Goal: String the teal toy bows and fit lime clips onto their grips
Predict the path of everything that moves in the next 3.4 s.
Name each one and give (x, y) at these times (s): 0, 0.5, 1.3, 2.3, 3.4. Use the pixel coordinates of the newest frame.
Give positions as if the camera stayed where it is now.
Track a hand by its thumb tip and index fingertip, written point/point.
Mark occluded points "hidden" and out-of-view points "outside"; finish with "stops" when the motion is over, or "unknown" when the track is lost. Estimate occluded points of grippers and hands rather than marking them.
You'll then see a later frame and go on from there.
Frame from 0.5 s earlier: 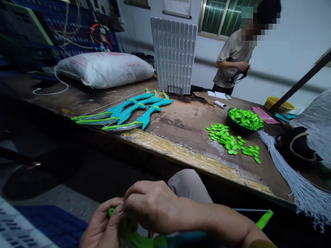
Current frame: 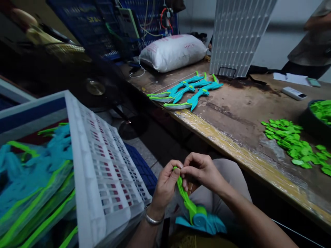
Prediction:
teal toy bow with lime tips: (208, 222) (204, 218) (205, 217) (204, 215) (201, 216)
white bow string: (287, 229) (277, 219) (267, 212) (255, 202) (192, 166)
left hand: (181, 167)/(182, 169) (182, 166)/(182, 171) (185, 163)/(183, 172) (187, 161)/(185, 170) (189, 158)/(188, 166)
right hand: (180, 168)/(187, 170) (183, 167)/(187, 171) (188, 166)/(186, 170) (189, 165)/(187, 169) (195, 166)/(197, 173)

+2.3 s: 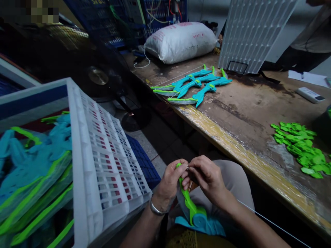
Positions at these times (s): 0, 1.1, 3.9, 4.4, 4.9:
white bow string: (264, 218) (194, 168) hidden hidden hidden
teal toy bow with lime tips: hidden hidden outside (251, 146) (239, 171)
right hand: (191, 167)/(189, 171) (198, 168)/(199, 175) unknown

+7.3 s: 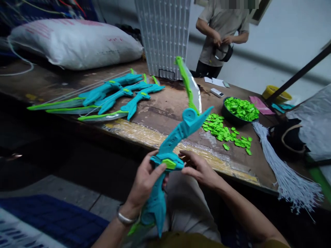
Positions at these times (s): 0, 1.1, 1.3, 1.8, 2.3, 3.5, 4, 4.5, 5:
teal toy bow with lime tips: (165, 163) (136, 156) (136, 157) (140, 159) (148, 164) (183, 186) (192, 216) stops
lime grip clip: (169, 164) hidden hidden hidden hidden (185, 192) (189, 230) (187, 232) (182, 225)
white bow string: hidden hidden hidden hidden hidden hidden hidden (273, 160) (202, 192)
left hand: (166, 163)/(162, 154) (149, 150)/(157, 165) (147, 152)/(152, 167) (152, 152)/(156, 166) (156, 152)/(161, 168) (187, 183)/(185, 174) (189, 221)/(189, 212) (185, 220)/(186, 215) (208, 173)/(211, 178)
right hand: (182, 165)/(181, 155) (148, 159)/(138, 162) (150, 160)/(140, 160) (153, 158)/(144, 164) (154, 164)/(135, 161) (232, 183)/(232, 185) (263, 161)/(268, 159) (267, 156)/(272, 157) (202, 225)/(204, 227)

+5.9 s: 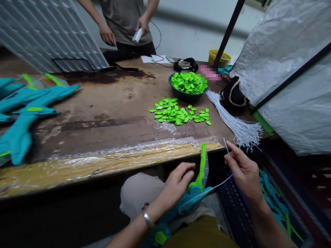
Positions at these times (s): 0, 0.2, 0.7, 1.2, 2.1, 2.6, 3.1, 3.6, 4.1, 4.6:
teal toy bow with lime tips: (164, 227) (163, 224) (177, 211) (177, 212) (155, 238) (152, 233) outside outside outside hidden
lime grip clip: (160, 238) (160, 237) (164, 232) (168, 227) outside (157, 233) hidden hidden hidden hidden
white bow string: (222, 183) (225, 202) (215, 148) (217, 148) (168, 192) (138, 219) outside hidden hidden hidden
left hand: (195, 172)/(199, 167) (203, 148)/(206, 148) (216, 150)/(217, 151) (217, 150)/(218, 151) (173, 156)/(175, 166) outside unknown
right hand: (224, 156)/(222, 144) (224, 155)/(217, 151) (219, 148)/(213, 146) (221, 150)/(214, 146) unknown

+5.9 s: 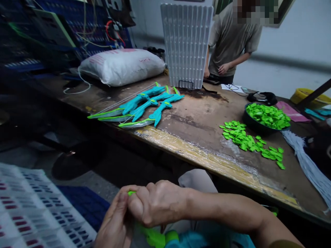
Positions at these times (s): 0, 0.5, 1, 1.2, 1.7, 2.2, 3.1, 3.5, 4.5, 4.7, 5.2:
teal toy bow with lime tips: (199, 240) (185, 233) (173, 235) (173, 237) (176, 239) (173, 239) (170, 233) (171, 234) (175, 239) (179, 239) (182, 241)
white bow string: hidden hidden (155, 188) (159, 189) (159, 191) (152, 185) (152, 186) (161, 194) (152, 188) (156, 189) (165, 193)
left hand: (130, 191)/(135, 191) (136, 184)/(139, 183) (146, 178)/(153, 177) (150, 177)/(153, 179) (149, 179)/(154, 183) (148, 183)/(153, 183) (152, 179)/(156, 186) (152, 181)/(155, 188) (150, 183)/(153, 190) (153, 180)/(156, 189) (160, 177)/(162, 184)
right hand: (136, 203)/(136, 203) (140, 196)/(136, 193) (148, 162)/(152, 168) (149, 167)/(156, 169) (150, 181)/(156, 183) (142, 188)/(154, 181) (153, 182)/(153, 192) (153, 182)/(156, 186) (150, 188)/(148, 192) (155, 184)/(155, 190) (166, 179)/(167, 186)

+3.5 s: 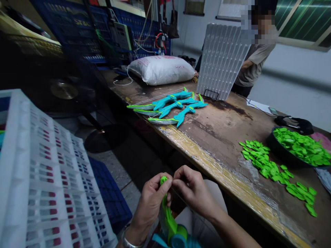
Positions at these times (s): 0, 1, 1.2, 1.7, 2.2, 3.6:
teal toy bow with lime tips: (178, 238) (182, 245) (187, 247) outside (189, 247) outside
white bow string: (178, 194) (172, 185) (175, 187) (183, 194) (181, 186) (218, 205)
left hand: (173, 178)/(171, 186) (171, 179)/(170, 187) (174, 178)/(172, 187) (181, 177)/(179, 185) (179, 177)/(178, 185) (171, 163)/(173, 168)
right hand: (174, 180)/(176, 184) (173, 184)/(169, 188) (177, 182)/(174, 188) (187, 181)/(186, 188) (181, 182)/(182, 187) (176, 164)/(178, 167)

